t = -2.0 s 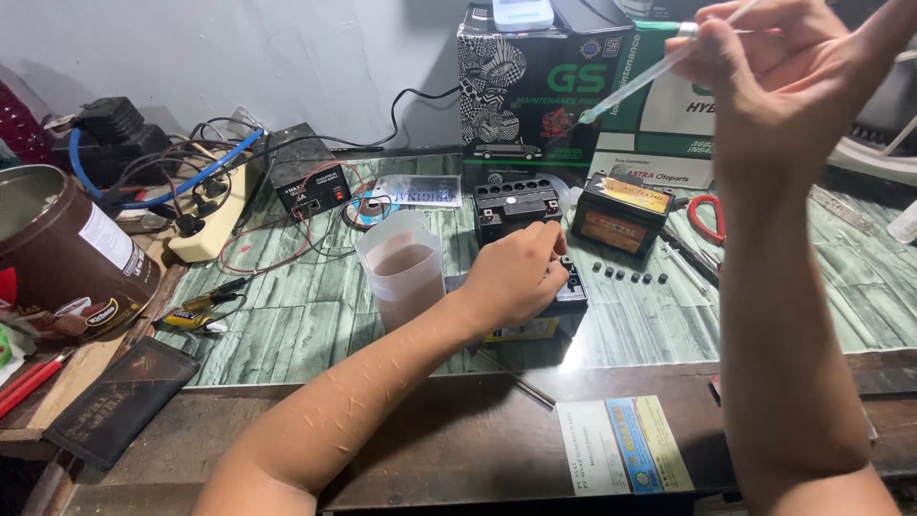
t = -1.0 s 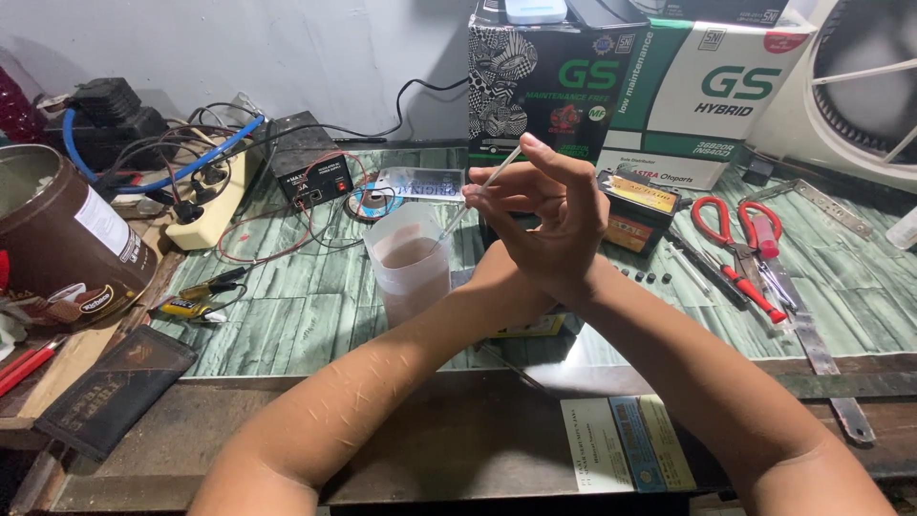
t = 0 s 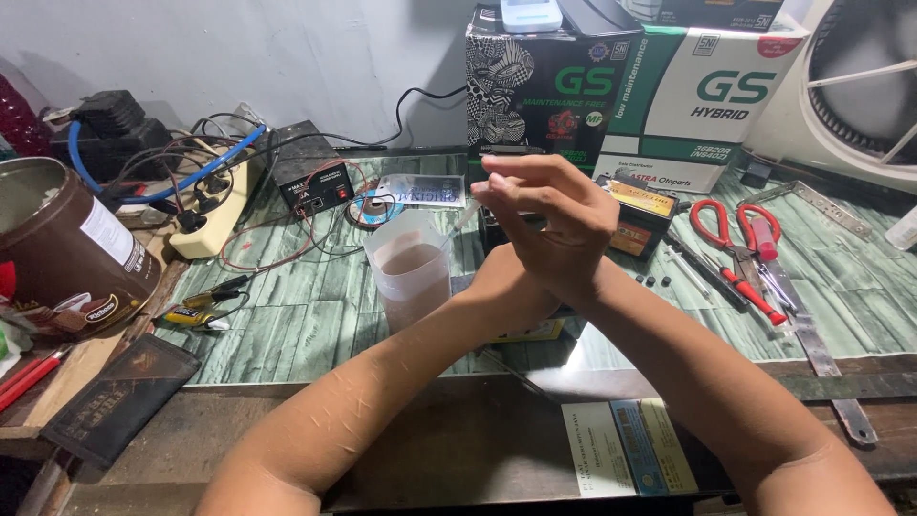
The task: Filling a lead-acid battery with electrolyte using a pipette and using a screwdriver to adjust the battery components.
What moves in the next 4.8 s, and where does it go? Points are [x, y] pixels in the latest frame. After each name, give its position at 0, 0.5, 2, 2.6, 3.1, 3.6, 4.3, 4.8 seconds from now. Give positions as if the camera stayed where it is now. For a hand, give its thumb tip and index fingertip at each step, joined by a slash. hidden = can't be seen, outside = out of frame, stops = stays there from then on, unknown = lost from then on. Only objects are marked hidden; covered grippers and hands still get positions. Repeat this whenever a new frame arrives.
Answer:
thin clear plastic syringe (pipette): [470, 209] [688, 144] [573, 246] stops
left hand: [562, 271]/[554, 267] [530, 235]/[545, 237] [562, 249]/[577, 247] [585, 246]/[577, 244] [586, 248]/[572, 249] stops
right hand: [480, 184]/[482, 189] [720, 101]/[749, 83] [575, 235]/[596, 200] [571, 218]/[581, 201] [584, 218]/[608, 221] [594, 220]/[604, 225] [598, 216]/[612, 218] [597, 205]/[606, 212]

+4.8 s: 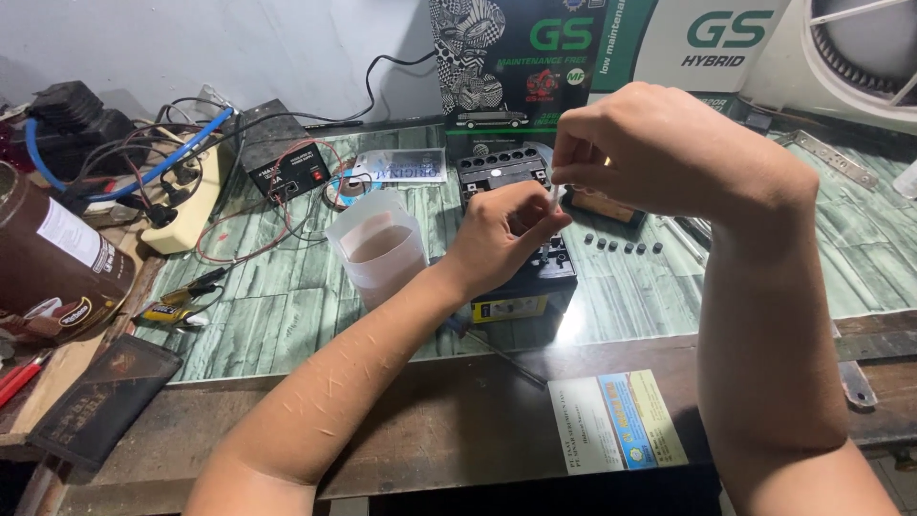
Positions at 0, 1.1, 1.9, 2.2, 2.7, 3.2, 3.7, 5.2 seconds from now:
thin clear plastic syringe (pipette): [553, 212] [551, 204] [551, 202] [552, 200] [551, 199] [551, 200] [551, 200] [542, 190]
right hand: [575, 172]/[586, 179] [566, 165]/[587, 167] [564, 154]/[591, 154] [564, 154]/[590, 149] [565, 147]/[583, 138] [568, 142]/[587, 133] [570, 131]/[588, 125] [541, 211]/[560, 167]

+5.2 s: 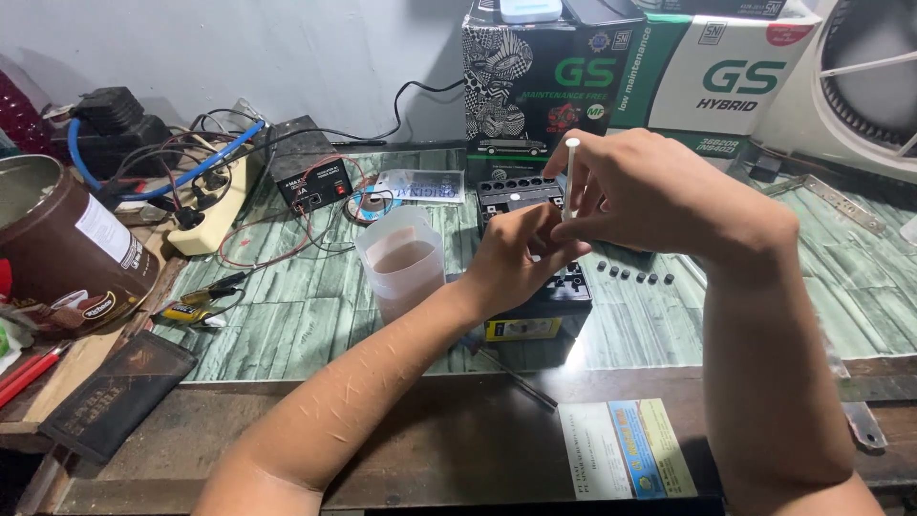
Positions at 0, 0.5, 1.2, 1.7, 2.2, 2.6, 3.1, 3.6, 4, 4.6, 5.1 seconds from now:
thin clear plastic syringe (pipette): [565, 215] [674, 96] [461, 178] [455, 188] [455, 195] [452, 195] [608, 157] [539, 221] [532, 225] [531, 232] [536, 234]
left hand: [586, 251]/[554, 243] [592, 245]/[560, 218] [563, 262]/[548, 268] [564, 262]/[564, 262] [572, 263]/[561, 261] [580, 262]/[554, 263] [517, 206]/[541, 220] [516, 201]/[542, 229] [515, 196]/[547, 227] [520, 223]/[547, 241] [536, 244]/[541, 253]
right hand: [563, 235]/[583, 194] [647, 109]/[738, 32] [448, 177]/[516, 89] [450, 184]/[493, 129] [453, 181]/[475, 174] [455, 174]/[469, 174] [616, 117]/[645, 94] [538, 203]/[551, 178] [520, 210]/[541, 188] [526, 222]/[537, 201] [535, 223]/[544, 212]

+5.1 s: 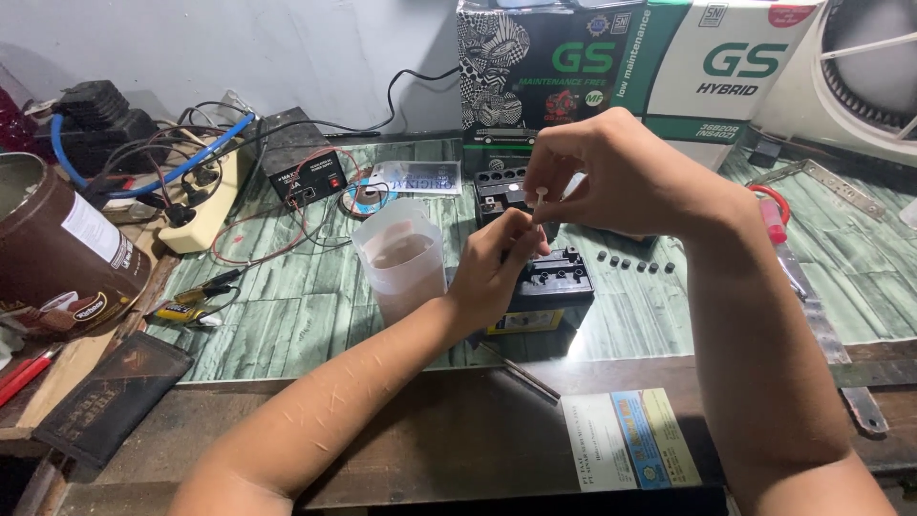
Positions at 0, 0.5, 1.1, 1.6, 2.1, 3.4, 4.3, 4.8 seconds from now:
right hand: [535, 213]/[543, 202] [550, 214]/[558, 214] [533, 206]/[578, 202] [531, 194]/[563, 190] [526, 188]/[559, 182] [535, 167]/[555, 162] [540, 146]/[563, 149] [544, 140]/[565, 139]

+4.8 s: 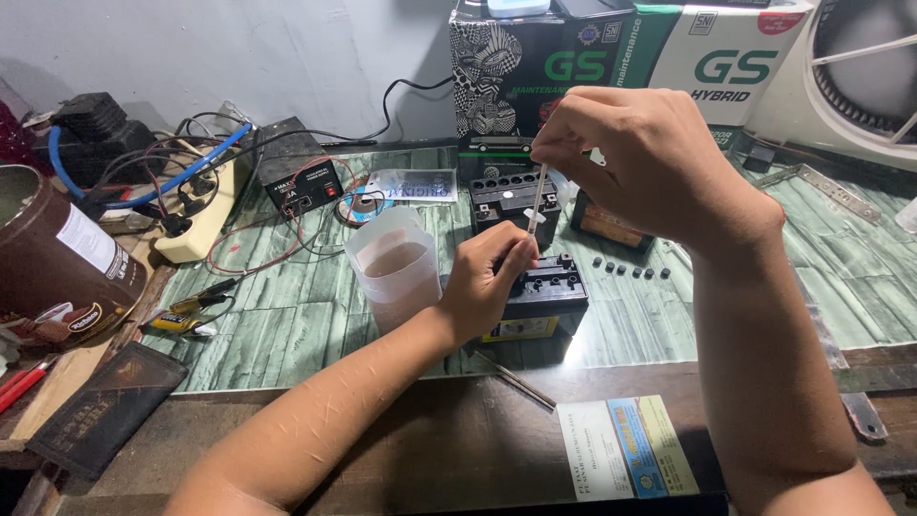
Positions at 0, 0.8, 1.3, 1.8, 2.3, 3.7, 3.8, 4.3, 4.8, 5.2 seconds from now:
thin clear plastic syringe (pipette): [534, 218] [533, 217] [530, 211] [577, 165] [483, 144] [460, 177] [460, 177] [463, 177] [463, 180] [459, 185]
left hand: [526, 244]/[533, 265] [523, 245]/[532, 265] [525, 240]/[535, 258] [538, 255]/[528, 233] [537, 259]/[531, 248] [530, 261]/[537, 255] stops
right hand: [536, 149]/[558, 148] [538, 136]/[570, 139] [528, 233]/[505, 131] [579, 176]/[597, 27] [472, 156]/[594, 4] [451, 182]/[492, 78] [453, 182]/[492, 82] [461, 173]/[495, 92] [461, 175]/[479, 120] [465, 168]/[463, 140]

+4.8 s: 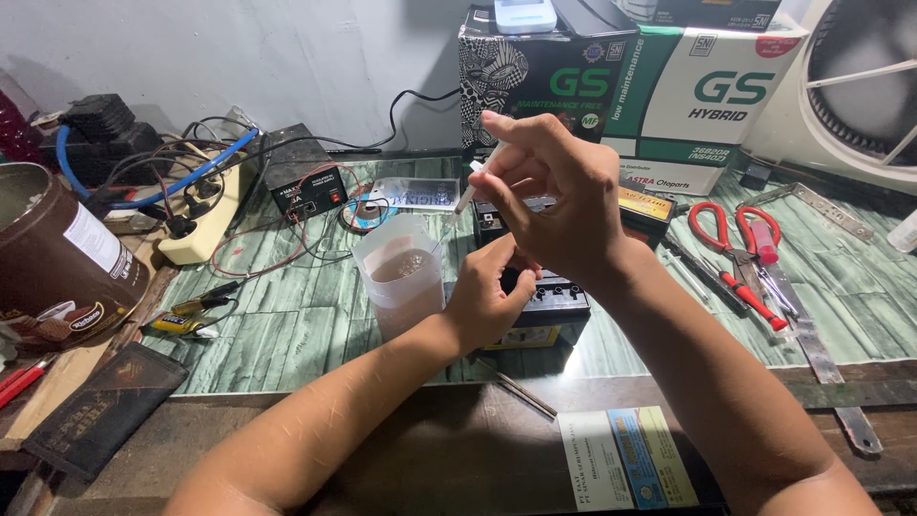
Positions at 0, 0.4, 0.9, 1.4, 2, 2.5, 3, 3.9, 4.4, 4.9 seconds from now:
thin clear plastic syringe (pipette): [470, 188] [466, 193] [607, 109] [577, 202] [563, 216] [557, 219] [556, 224] [548, 235] [545, 244] [556, 231]
left hand: [531, 272]/[536, 268] [531, 271]/[536, 267] [523, 276]/[530, 264] [522, 275]/[526, 267] [526, 268]/[528, 267] [529, 267]/[532, 269] [522, 271]/[532, 269] [523, 270]/[532, 268] [525, 267]/[522, 261] [577, 245]/[556, 231]
right hand: [468, 184]/[488, 131] [473, 176]/[472, 150] [633, 60]/[641, 31] [578, 192]/[588, 175] [562, 212]/[577, 195] [560, 207]/[569, 192] [558, 213]/[559, 195] [551, 220]/[552, 213] [540, 271]/[544, 256] [548, 267]/[544, 247]

